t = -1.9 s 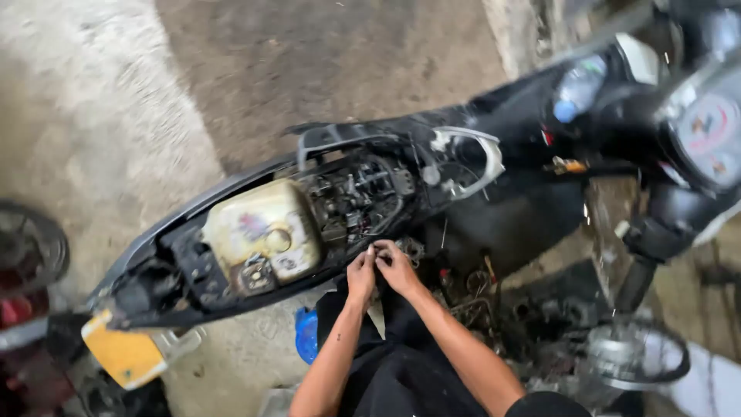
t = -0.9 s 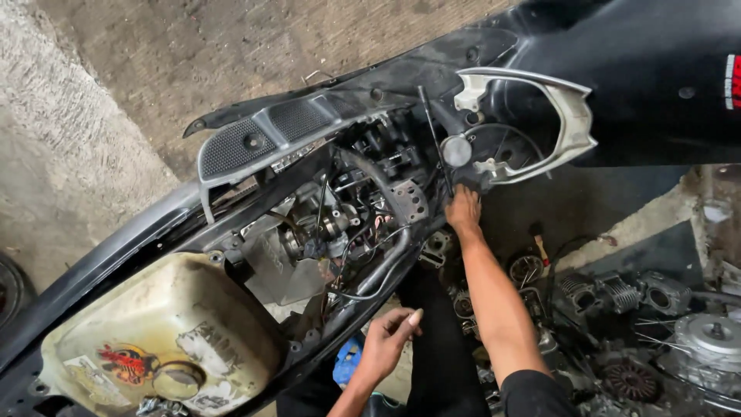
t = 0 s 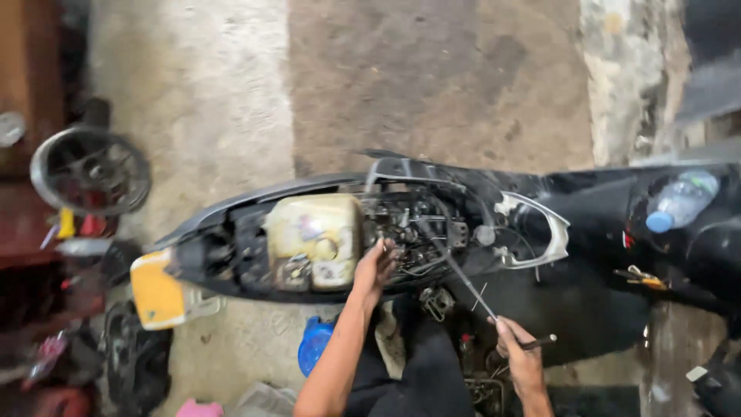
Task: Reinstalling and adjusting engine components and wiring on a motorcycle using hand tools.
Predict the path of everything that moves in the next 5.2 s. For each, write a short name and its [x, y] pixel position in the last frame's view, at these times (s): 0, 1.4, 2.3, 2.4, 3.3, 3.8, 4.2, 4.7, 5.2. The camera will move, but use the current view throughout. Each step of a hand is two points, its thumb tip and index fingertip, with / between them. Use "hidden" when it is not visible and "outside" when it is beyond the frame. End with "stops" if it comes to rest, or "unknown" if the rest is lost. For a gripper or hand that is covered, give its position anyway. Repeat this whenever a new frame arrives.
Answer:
black T-handle socket wrench: [463, 278] [399, 344] [403, 312] [403, 312] [386, 314] [398, 335] [399, 334] [388, 331] [384, 344]
small metal bolt: [381, 241] [368, 303] hidden hidden hidden hidden hidden hidden hidden
left hand: [381, 242]/[391, 242] [365, 299]/[368, 300] [381, 310]/[368, 298] [382, 308]/[368, 298] [388, 320]/[387, 311] [389, 332]/[386, 328] [389, 332]/[387, 326] [383, 341]/[381, 335] [377, 348]/[375, 336]
right hand: [500, 325]/[491, 319] [430, 371]/[430, 359] [412, 324]/[411, 316] [412, 323]/[411, 316] [371, 319]/[390, 323] [398, 357]/[406, 349] [408, 361]/[401, 337] [385, 341]/[404, 353] [385, 368]/[360, 342]

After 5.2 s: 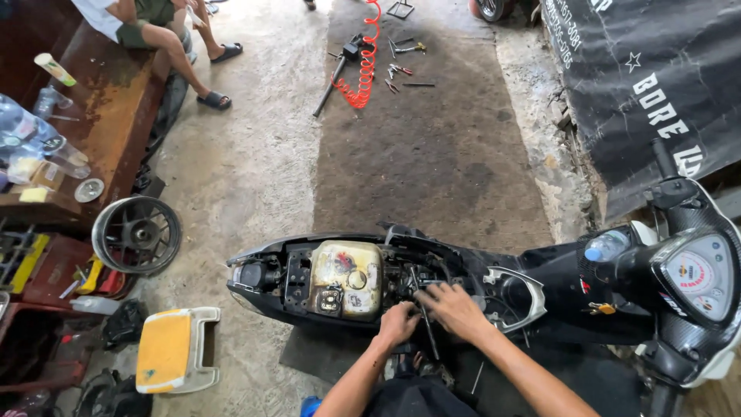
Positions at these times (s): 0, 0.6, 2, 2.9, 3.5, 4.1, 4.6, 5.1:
black T-handle socket wrench: [424, 313] [423, 307] [420, 305] [425, 318] [427, 306] [443, 284] [440, 274] [440, 274]
left hand: [420, 315]/[416, 311] [423, 312]/[421, 303] [421, 316]/[422, 311] [423, 315]/[425, 309] [379, 304]/[375, 295] [335, 283]/[330, 278] [342, 279]/[342, 280] [344, 279]/[342, 278]
right hand: [433, 313]/[417, 292] [437, 315]/[427, 304] [420, 309]/[432, 313] [428, 331]/[417, 304] [435, 305]/[427, 296] [473, 279]/[474, 288] [469, 275]/[468, 278] [468, 274]/[467, 279]

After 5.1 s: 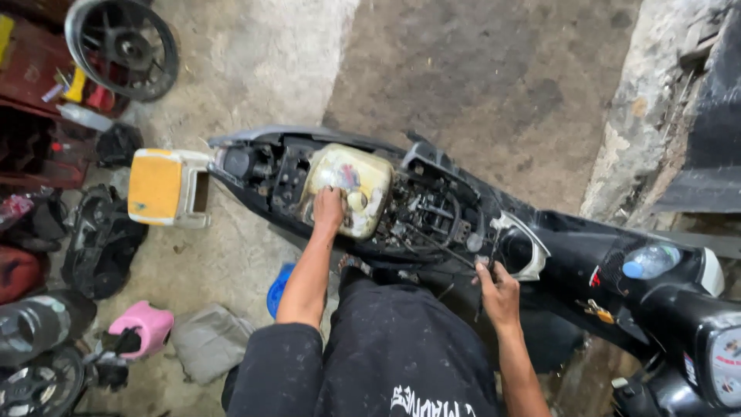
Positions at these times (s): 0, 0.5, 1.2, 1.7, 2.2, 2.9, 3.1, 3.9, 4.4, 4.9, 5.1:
black T-handle socket wrench: [449, 251] [455, 254] [441, 243] [446, 244] [465, 246] [439, 221] [433, 214] [433, 200] [447, 203] [456, 186] [453, 194]
small metal bolt: hidden [347, 201] [380, 194] [392, 192] [418, 189] [400, 186] [396, 184] hidden hidden hidden hidden
left hand: [342, 199]/[339, 197] [341, 200]/[344, 195] [381, 191]/[381, 188] [392, 193]/[392, 187] [420, 187]/[421, 184] [400, 186]/[401, 186] [399, 185]/[396, 182] [405, 184]/[410, 182] [436, 185]/[437, 190] [437, 176]/[437, 179] [437, 176]/[436, 180]
right hand: [481, 266]/[477, 268] [488, 269]/[483, 270] [498, 278]/[489, 272] [494, 288]/[488, 275] [507, 293]/[497, 279] [471, 250]/[463, 245] [465, 239]/[459, 237] [458, 210]/[455, 205] [473, 219]/[480, 197] [475, 217]/[457, 201] [465, 208]/[457, 191]

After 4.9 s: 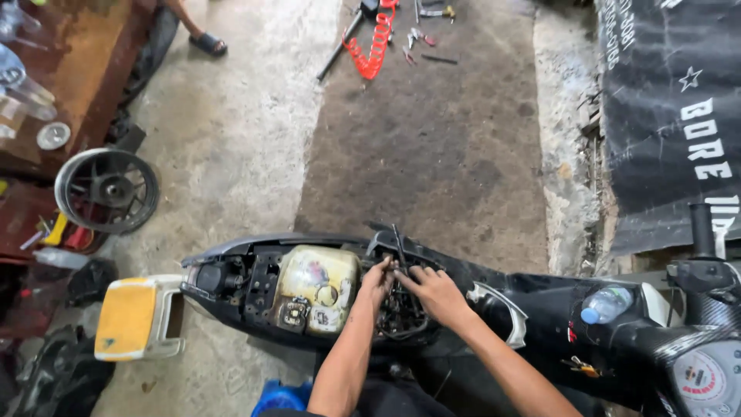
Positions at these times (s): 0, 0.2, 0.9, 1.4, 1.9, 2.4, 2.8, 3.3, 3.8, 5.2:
right hand: [418, 286]/[399, 274] [410, 280]/[399, 265] [410, 281]/[402, 268] [404, 264]/[412, 269] [402, 258]/[414, 266] [399, 259]/[416, 279] [412, 276]/[399, 271] [414, 267]/[400, 260] [407, 262]/[413, 263] [420, 270]/[401, 262]

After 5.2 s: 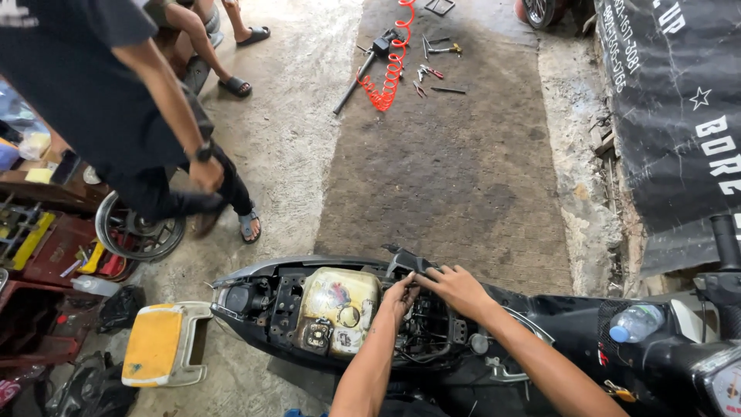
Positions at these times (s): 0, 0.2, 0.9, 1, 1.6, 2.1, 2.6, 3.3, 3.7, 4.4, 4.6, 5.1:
black T-handle socket wrench: [415, 279] [417, 281] [427, 288] [425, 295] [421, 291] [421, 287] [428, 283] [426, 287] [418, 279] [422, 280] [423, 280] [435, 294]
left hand: [413, 273]/[414, 280] [415, 272]/[415, 278] [413, 277]/[411, 281] [413, 277]/[413, 281] [415, 276]/[416, 280] [415, 275]/[414, 278] [416, 273]/[416, 276] [417, 272]/[414, 279] [416, 273]/[414, 278] [414, 274]/[415, 275] [415, 276]/[416, 278] [446, 297]/[441, 300]
right hand: [437, 286]/[419, 279] [427, 287]/[432, 282] [424, 268]/[437, 286] [429, 271]/[439, 281] [435, 279]/[427, 261] [431, 287]/[433, 277] [432, 281]/[425, 269] [434, 287]/[432, 274] [440, 284]/[427, 267] [428, 285]/[436, 282] [428, 285]/[437, 286] [466, 325]/[476, 337]

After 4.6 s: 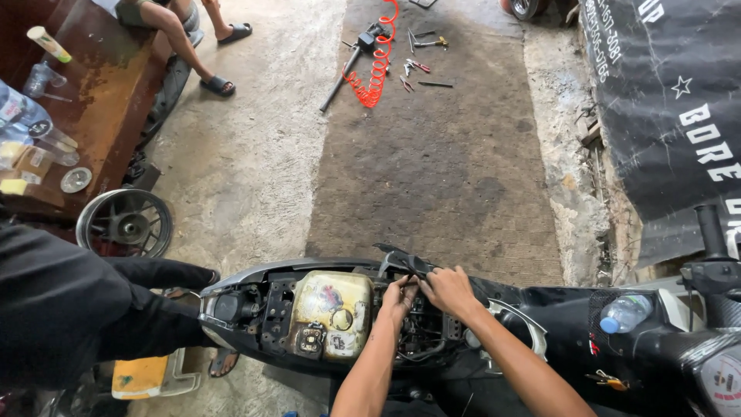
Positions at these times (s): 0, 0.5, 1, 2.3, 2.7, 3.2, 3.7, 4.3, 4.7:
black T-handle socket wrench: [417, 278] [429, 292] [444, 299] [463, 287] [460, 294] [413, 305] [351, 316] [307, 321] [291, 325]
silver U-shaped bracket: [537, 337] [537, 337] [537, 337] [537, 328] [524, 329] [437, 327] [367, 326] [324, 356] [327, 366]
left hand: [408, 274]/[410, 275] [440, 294]/[435, 297] [451, 317]/[451, 316] [473, 313]/[473, 315] [466, 309]/[467, 326] [414, 314]/[424, 330] [353, 324]/[366, 338] [310, 333]/[322, 340] [295, 334]/[309, 347]
right hand: [421, 284]/[431, 284] [460, 323]/[471, 334] [513, 360]/[512, 362] [538, 340]/[541, 341] [525, 327]/[524, 328] [441, 332]/[438, 328] [369, 351]/[367, 339] [331, 377]/[331, 373] outside/[317, 394]

